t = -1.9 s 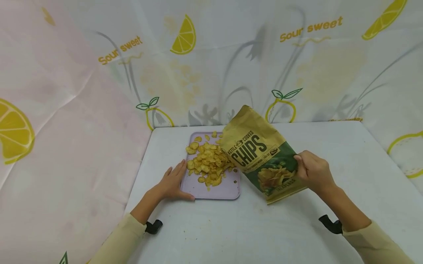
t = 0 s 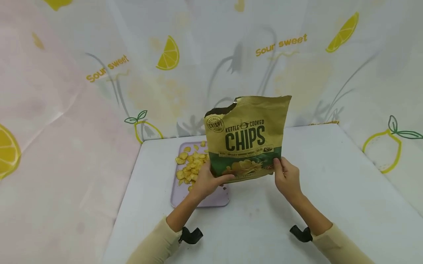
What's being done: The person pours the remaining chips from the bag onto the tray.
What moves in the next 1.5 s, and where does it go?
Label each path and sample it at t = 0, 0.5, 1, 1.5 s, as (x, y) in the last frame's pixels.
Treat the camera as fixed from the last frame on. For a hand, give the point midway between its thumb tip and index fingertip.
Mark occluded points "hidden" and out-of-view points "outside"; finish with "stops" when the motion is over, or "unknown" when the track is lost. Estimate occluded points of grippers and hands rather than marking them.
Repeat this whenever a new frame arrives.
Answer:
kettle cooked chips bag: (245, 139) (251, 140) (259, 150) hidden
left hand: (227, 168) (225, 161) (242, 168) unknown
right hand: (271, 162) (270, 165) (281, 167) unknown

